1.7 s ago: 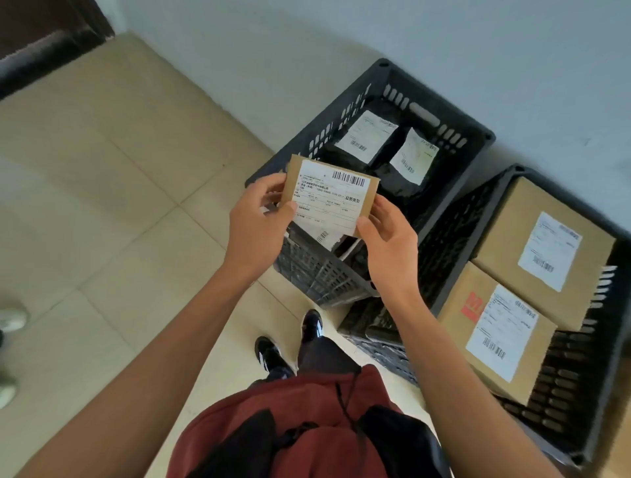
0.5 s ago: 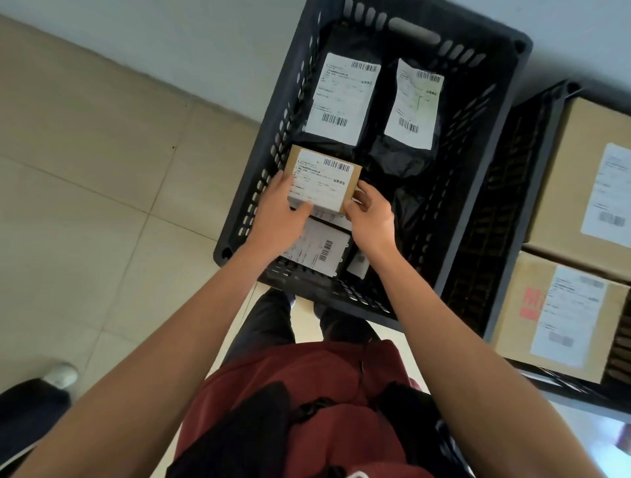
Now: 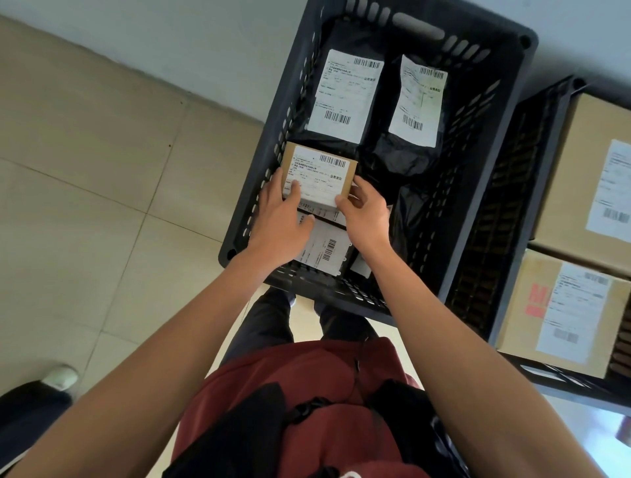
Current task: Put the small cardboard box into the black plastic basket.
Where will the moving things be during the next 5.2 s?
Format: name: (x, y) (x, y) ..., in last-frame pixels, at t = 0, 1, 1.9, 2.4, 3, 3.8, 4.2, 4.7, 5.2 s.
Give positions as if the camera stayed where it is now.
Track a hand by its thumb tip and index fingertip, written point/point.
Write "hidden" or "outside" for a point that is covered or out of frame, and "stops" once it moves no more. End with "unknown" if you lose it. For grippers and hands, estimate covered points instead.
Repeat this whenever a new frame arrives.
small cardboard box with white label: (318, 177) (316, 173) (315, 175) (305, 168) (305, 168) hidden hidden hidden hidden
left hand: (309, 216)/(293, 177) (304, 218)/(290, 178) (303, 219)/(292, 177) (356, 191)/(363, 143) (584, 333)/(614, 288) outside outside outside outside
right hand: (341, 197)/(347, 175) (340, 195)/(341, 169) (360, 198)/(367, 179) (427, 221)/(440, 198) outside outside outside outside outside

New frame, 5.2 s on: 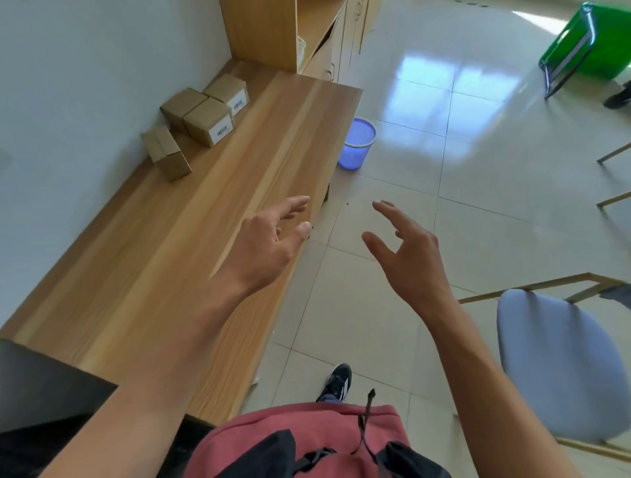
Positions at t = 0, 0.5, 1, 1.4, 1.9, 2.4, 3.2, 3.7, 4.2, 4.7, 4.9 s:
small cardboard box with white label: (228, 94) (228, 94) (228, 94) (228, 94) (228, 94) (228, 94) (225, 92) (234, 89) (242, 60) (241, 45) (239, 40)
left hand: (308, 222)/(308, 195) (317, 144)/(312, 128) (328, 78)/(324, 66) (333, 47)/(325, 40) (283, 59)/(271, 55) (241, 65)/(225, 65) (234, 74)/(211, 91) (240, 79)/(222, 85) (242, 51)/(226, 54) (251, 40)/(224, 32) (250, 34)/(219, 24)
right hand: (365, 235)/(375, 203) (363, 152)/(365, 127) (368, 86)/(370, 67) (365, 54)/(360, 39) (311, 50)/(301, 40) (272, 58)/(261, 52) (246, 79)/(234, 73) (252, 79)/(240, 73) (256, 38)/(250, 34) (254, 10)/(246, 10) (253, 4)/(244, 6)

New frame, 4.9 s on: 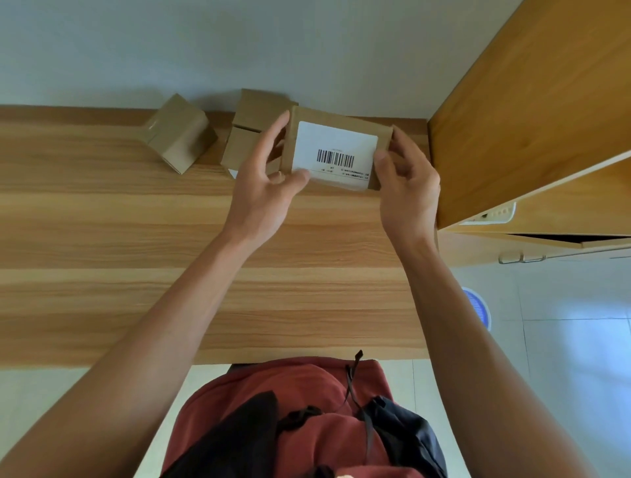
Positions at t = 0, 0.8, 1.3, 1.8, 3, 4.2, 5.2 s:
small cardboard box with white label: (336, 149) (306, 160) (303, 160) (289, 135) (300, 165) outside outside
left hand: (304, 178)/(285, 117) (285, 170)/(254, 118) (269, 171)/(238, 130) (280, 195)/(262, 164) (234, 211)/(212, 175) outside outside
right hand: (382, 148)/(390, 127) (345, 167)/(374, 127) (327, 184)/(352, 142) (307, 189)/(322, 176) (328, 177)/(333, 152) outside outside

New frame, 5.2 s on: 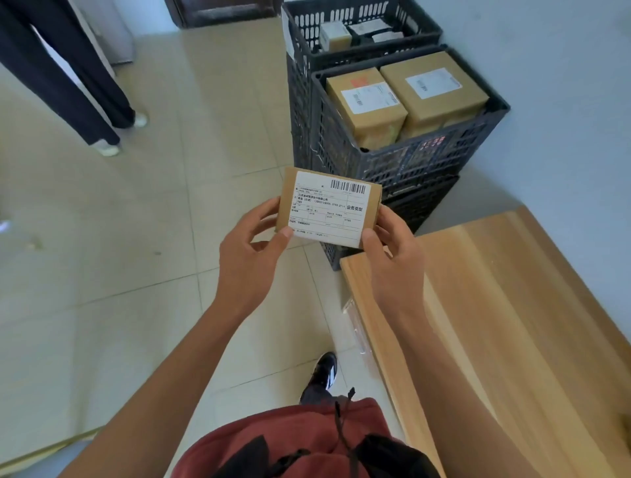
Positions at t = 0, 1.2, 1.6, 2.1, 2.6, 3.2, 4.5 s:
small cardboard box with white label: (328, 208) (275, 9) outside outside outside (319, 3) (313, 28)
left hand: (285, 227)/(279, 195) (252, 31)/(253, 12) outside outside outside (311, 1)/(321, 2) (307, 33)/(310, 36)
right hand: (368, 231)/(375, 202) (302, 35)/(305, 17) (311, 6)/outside outside (336, 5)/(348, 0) (323, 23)/(338, 24) (315, 44)/(329, 44)

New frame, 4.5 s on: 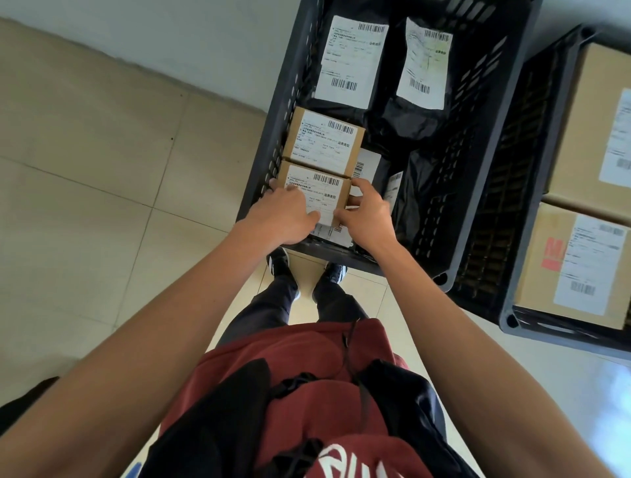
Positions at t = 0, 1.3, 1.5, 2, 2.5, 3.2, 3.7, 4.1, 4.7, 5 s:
small cardboard box with white label: (314, 194) (306, 194) (307, 195) (314, 200) (321, 211) (321, 211) hidden hidden hidden hidden
left hand: (314, 212)/(293, 191) (311, 220)/(310, 195) (310, 217)/(311, 194) (313, 215)/(311, 189) (411, 171)/(418, 129) outside outside outside outside outside
right hand: (341, 213)/(349, 180) (338, 214)/(336, 181) (336, 216)/(336, 181) (358, 214)/(360, 181) (465, 220)/(490, 187) outside outside outside outside outside

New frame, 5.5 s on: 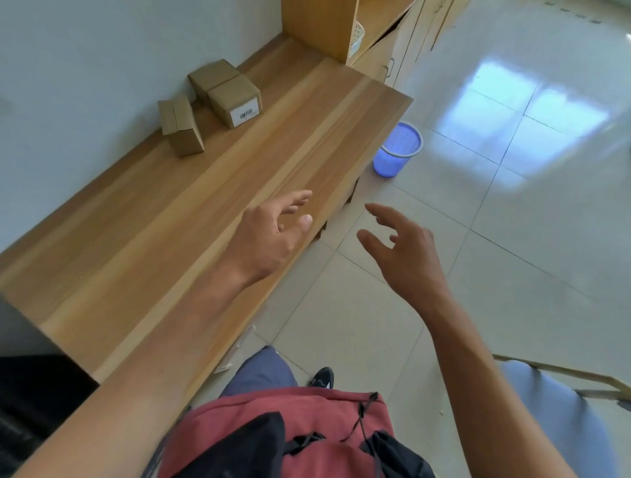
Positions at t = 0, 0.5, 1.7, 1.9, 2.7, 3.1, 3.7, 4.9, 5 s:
small cardboard box with white label: (236, 102) (236, 102) (236, 102) (235, 100) (230, 77) (212, 50) (196, 60) (198, 54) (202, 60)
left hand: (306, 213)/(309, 188) (256, 121)/(255, 109) (235, 94)/(216, 95) (235, 101)/(214, 107) (228, 75)/(211, 75) (207, 41)/(181, 47) (211, 56)/(180, 47) (212, 59)/(179, 57) (216, 65)/(182, 60)
right hand: (360, 232)/(366, 204) (298, 119)/(300, 103) (262, 84)/(252, 75) (259, 91)/(248, 78) (255, 63)/(247, 49) (247, 31)/(243, 30) (241, 59)/(232, 63) (237, 29)/(220, 16) (240, 35)/(221, 21)

